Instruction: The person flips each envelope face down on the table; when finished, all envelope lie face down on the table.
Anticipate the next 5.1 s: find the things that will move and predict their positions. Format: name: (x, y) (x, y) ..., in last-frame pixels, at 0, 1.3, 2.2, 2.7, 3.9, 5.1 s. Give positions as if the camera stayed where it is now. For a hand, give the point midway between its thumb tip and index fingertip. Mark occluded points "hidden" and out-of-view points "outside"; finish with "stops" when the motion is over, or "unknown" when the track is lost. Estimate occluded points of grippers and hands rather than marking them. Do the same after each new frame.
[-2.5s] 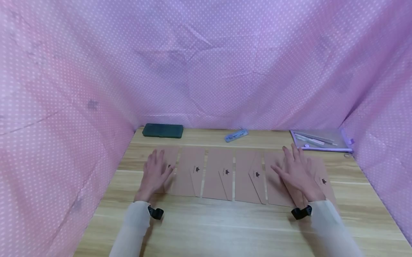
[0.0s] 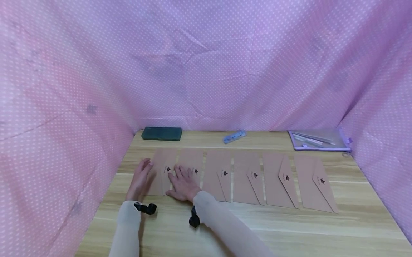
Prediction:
brown paper envelope: (161, 171) (159, 170) (159, 167) (162, 166) (168, 162) (178, 171)
left hand: (147, 162) (130, 160) (128, 156) (135, 156) (150, 158) (154, 167)
right hand: (164, 184) (165, 184) (155, 173) (153, 166) (155, 160) (177, 168)

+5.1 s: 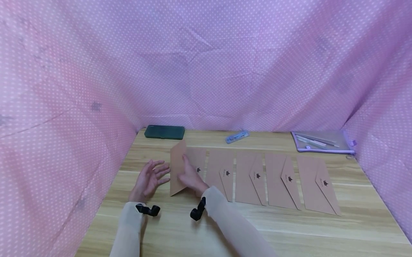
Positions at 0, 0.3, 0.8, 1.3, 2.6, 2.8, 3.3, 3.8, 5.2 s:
brown paper envelope: (179, 168) (179, 164) (179, 162) (177, 160) (161, 166) stops
left hand: (156, 162) (157, 163) (162, 175) (163, 177) (144, 179) (143, 179) (140, 178) (138, 177) (165, 169)
right hand: (179, 165) (182, 163) (182, 160) (180, 159) (167, 181) (166, 181) (164, 180) (165, 180) (192, 175)

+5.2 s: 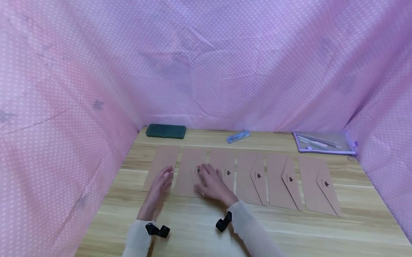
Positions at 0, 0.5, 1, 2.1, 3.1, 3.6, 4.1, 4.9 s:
left hand: (166, 171) (170, 172) (168, 170) (158, 167) (159, 167) (166, 167) (167, 171) (171, 174)
right hand: (194, 177) (193, 187) unknown

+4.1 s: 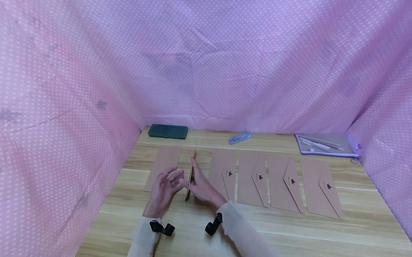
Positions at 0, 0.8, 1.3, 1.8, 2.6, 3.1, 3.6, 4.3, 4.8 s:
brown paper envelope: (191, 173) (195, 171) (196, 166) (193, 165) (190, 171) stops
left hand: (169, 171) (172, 174) (181, 183) (177, 182) (172, 185) (168, 184) (167, 181) (167, 181) (172, 172)
right hand: (184, 168) (197, 171) (200, 169) (200, 171) (197, 186) (196, 185) (196, 186) (196, 187) (211, 179)

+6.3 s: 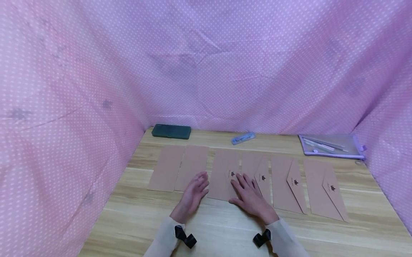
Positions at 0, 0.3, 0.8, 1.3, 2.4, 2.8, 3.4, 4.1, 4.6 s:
left hand: (202, 179) (197, 175) (196, 174) (197, 171) (210, 172) (212, 176) (214, 181) (218, 189) (211, 187)
right hand: (229, 192) (229, 192) (223, 188) (223, 172) (222, 173) (226, 174) (235, 179) (236, 175) (237, 181)

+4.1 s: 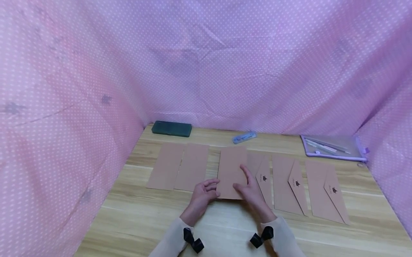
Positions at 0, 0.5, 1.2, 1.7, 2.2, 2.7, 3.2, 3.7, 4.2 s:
brown paper envelope: (232, 173) (227, 171) (222, 172) stops
left hand: (218, 189) (211, 186) (206, 186) (203, 183) (201, 183) (202, 183) (200, 181) (204, 172) (225, 174)
right hand: (237, 175) (239, 181) (233, 186) (232, 185) (232, 186) (233, 186) (233, 188) (250, 182) (268, 183)

